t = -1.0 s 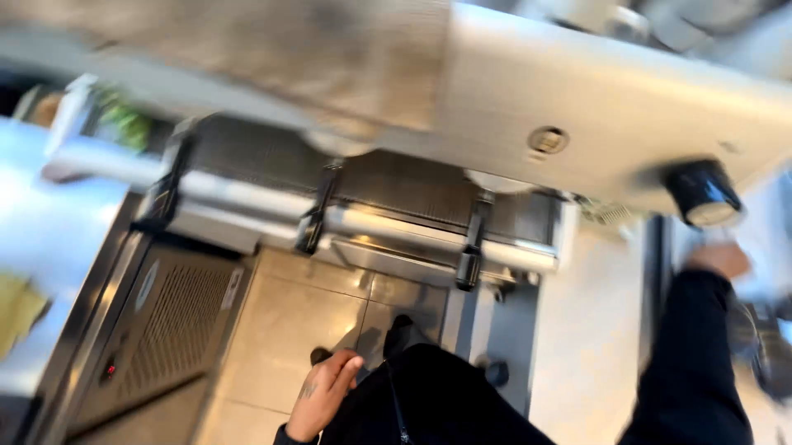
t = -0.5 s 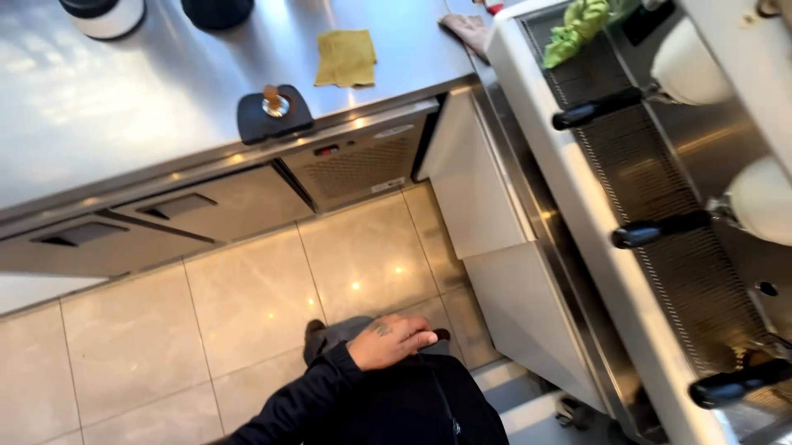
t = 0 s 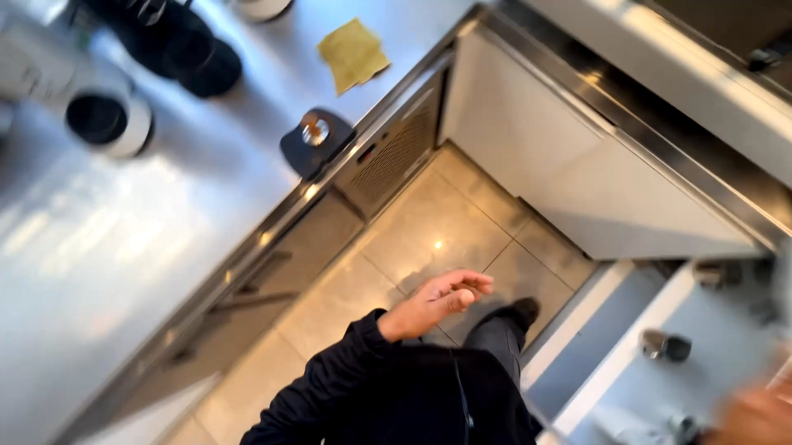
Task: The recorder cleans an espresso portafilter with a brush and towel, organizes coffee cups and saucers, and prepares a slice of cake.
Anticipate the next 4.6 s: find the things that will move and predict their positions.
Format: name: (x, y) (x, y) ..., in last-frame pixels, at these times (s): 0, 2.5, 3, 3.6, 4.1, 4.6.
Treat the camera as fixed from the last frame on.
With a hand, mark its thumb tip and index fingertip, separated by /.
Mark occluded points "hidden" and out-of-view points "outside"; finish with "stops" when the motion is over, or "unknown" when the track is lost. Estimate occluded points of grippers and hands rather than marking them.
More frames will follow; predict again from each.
left hand: (468, 297)/(489, 282) outside outside outside outside outside

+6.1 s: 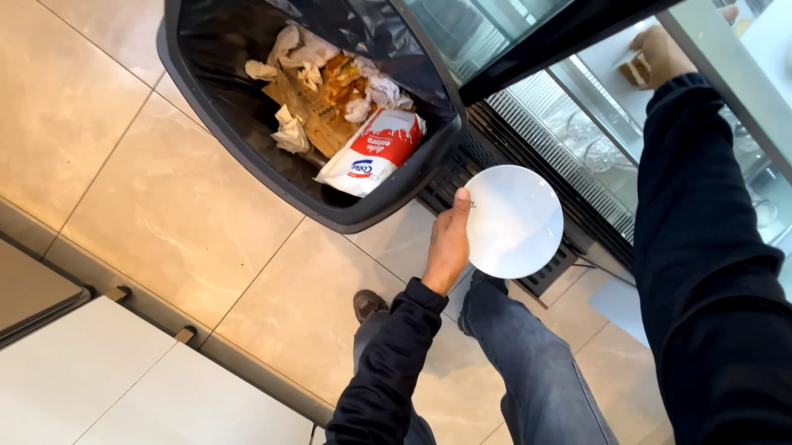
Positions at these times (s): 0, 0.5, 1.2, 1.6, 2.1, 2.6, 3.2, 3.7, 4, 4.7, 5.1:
small white plate: (509, 221) (507, 200) (502, 212) (491, 226) (487, 267) outside outside hidden hidden hidden hidden
slice of layered cake: (639, 69) (605, 142) (506, 203) (494, 221) (488, 262) (501, 441) outside hidden hidden hidden hidden
black-framed glass display fridge door: (507, 35) (507, 35) (507, 35) (507, 35) outside (537, 63) (594, 158) (633, 158) (633, 158) hidden hidden
left hand: (460, 189)/(482, 212) (451, 186)/(477, 200) (437, 209)/(472, 222) (424, 223)/(462, 233) (396, 267)/(447, 264) outside/(430, 425) unknown
right hand: (637, 49)/(647, 19) (570, 154)/(672, 100) (586, 76)/(591, 56) (608, 16)/(601, 15) (553, 54)/(540, 20) (574, 81)/(585, 67) (694, 270)/(709, 244) (671, 300)/(672, 281) (498, 332)/(507, 322) unknown

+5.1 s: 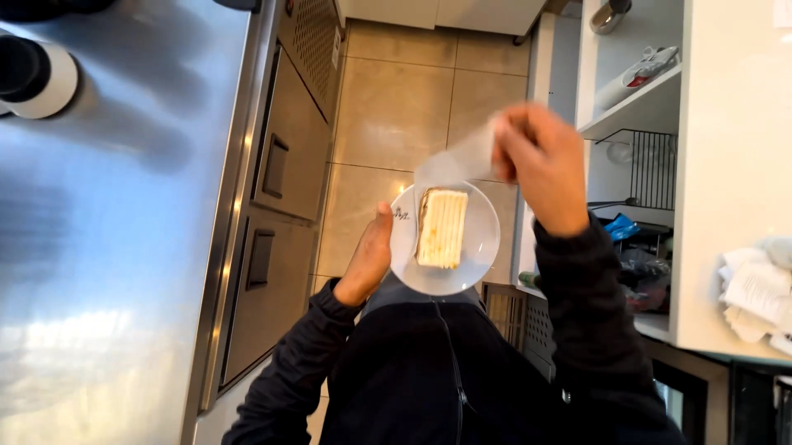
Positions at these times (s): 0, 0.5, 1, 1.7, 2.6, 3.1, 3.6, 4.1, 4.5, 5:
small white plate: (444, 239) (458, 121) (528, 155) (622, 257) (543, 64) (748, 90) outside hidden hidden hidden
slice of layered cake: (442, 227) (455, 109) (534, 135) (632, 234) (548, 52) (770, 80) outside hidden hidden hidden
clear plastic cake wrapper: (458, 158) (477, 212) (490, 412) outside hidden hidden hidden hidden hidden hidden
left hand: (383, 208)/(420, 212) (407, 88)/(436, 105) (524, 93)/(534, 113) (655, 220)/(634, 210) (506, 9)/(520, 50) outside outside outside outside outside
right hand: (496, 132)/(494, 134) (535, 151)/(519, 154) (484, 421)/(484, 425) outside (565, 96)/(569, 78) (734, 112)/(751, 111) outside (778, 27)/(755, 41) outside outside

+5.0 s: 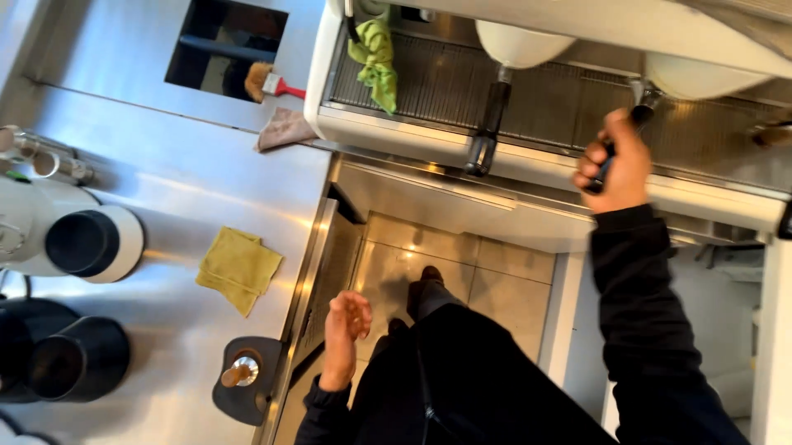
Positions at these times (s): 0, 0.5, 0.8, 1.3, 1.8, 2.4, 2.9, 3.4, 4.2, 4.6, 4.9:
black-handled portafilter: (625, 130) (534, 118) (437, 139) (226, 34) (236, 21) (216, 9) (173, 33) (172, 46) (179, 63) (177, 68) (126, 71)
red-handled brush: (272, 84) (272, 84) (272, 84) (272, 84) (272, 84) (272, 84) (269, 75) (207, 45) (245, 70) (207, 50) (200, 103)
left hand: (329, 306)/(361, 310) (336, 241)/(367, 244) (309, 225)/(316, 226) (231, 197)/(230, 194) (186, 145)/(192, 145) (215, 59)/(220, 61) (209, 78)/(210, 87) (207, 95)/(197, 103) (205, 102)/(192, 108) (203, 107)/(190, 113) (167, 106)/(155, 118)
right hand: (636, 129)/(610, 144) (503, 155)/(509, 159) (421, 186)/(427, 187) (249, 84)/(259, 93) (268, 67)/(273, 38) (248, 55)/(259, 48) (281, 90)/(283, 81) (226, 60)/(229, 58) (261, 83)/(273, 85) (230, 56)/(237, 58) (232, 125)/(225, 101)

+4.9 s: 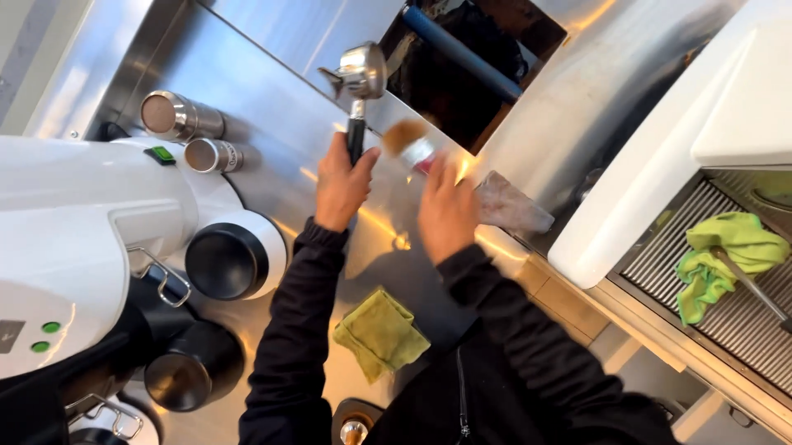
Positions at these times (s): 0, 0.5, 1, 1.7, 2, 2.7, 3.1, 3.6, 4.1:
black-handled portafilter: (359, 101) (401, 145) (429, 166) (412, 164) (421, 248) outside outside outside outside
red-handled brush: (417, 151) (400, 239) stops
small pinkish-grey rag: (510, 204) (489, 195) (443, 123) (476, 176) (525, 242) (505, 260) stops
left hand: (381, 148)/(359, 154) (402, 191)/(378, 192) (390, 191)/(388, 187) (417, 208)/(401, 205) (421, 294)/(429, 296) outside outside outside outside
right hand: (440, 185)/(445, 153) (491, 196)/(490, 178) (470, 110)/(453, 96) (501, 166)/(499, 145) (472, 282)/(478, 248) outside outside outside outside

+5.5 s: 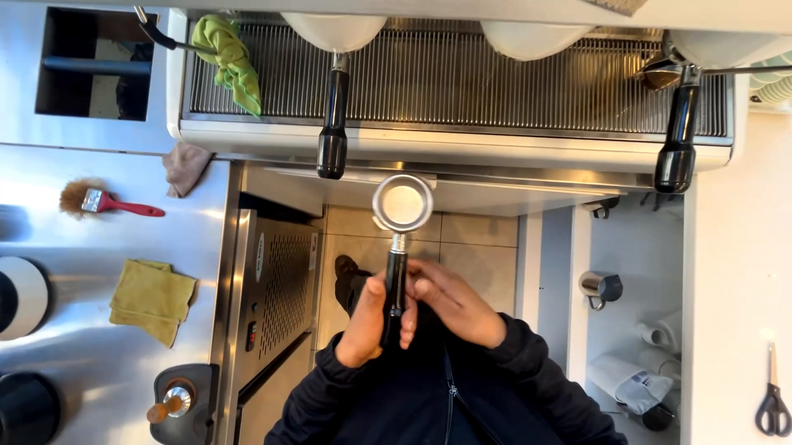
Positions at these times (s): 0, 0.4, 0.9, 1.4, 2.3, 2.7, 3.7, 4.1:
black-handled portafilter: (398, 242) (456, 235) (527, 224) (509, 195) (488, 121) (498, 134) stops
black-handled portafilter: (679, 130) (679, 130) (679, 130) (679, 130) (679, 130) (679, 130) (612, 93) (480, 125)
left hand: (369, 282)/(412, 290) (426, 291)/(440, 314) (361, 182)/(390, 179) (368, 184)/(386, 181) (335, 237)/(355, 235) (441, 133)/(473, 142) (409, 239)/(441, 234) (321, 278)/(355, 271)
right hand: (420, 284)/(405, 262) (446, 267)/(440, 267) (512, 259)/(513, 255) (497, 225)/(499, 224) (483, 93)/(488, 110) (555, 169)/(532, 172) (573, 104)/(567, 124) (455, 138)/(460, 156)

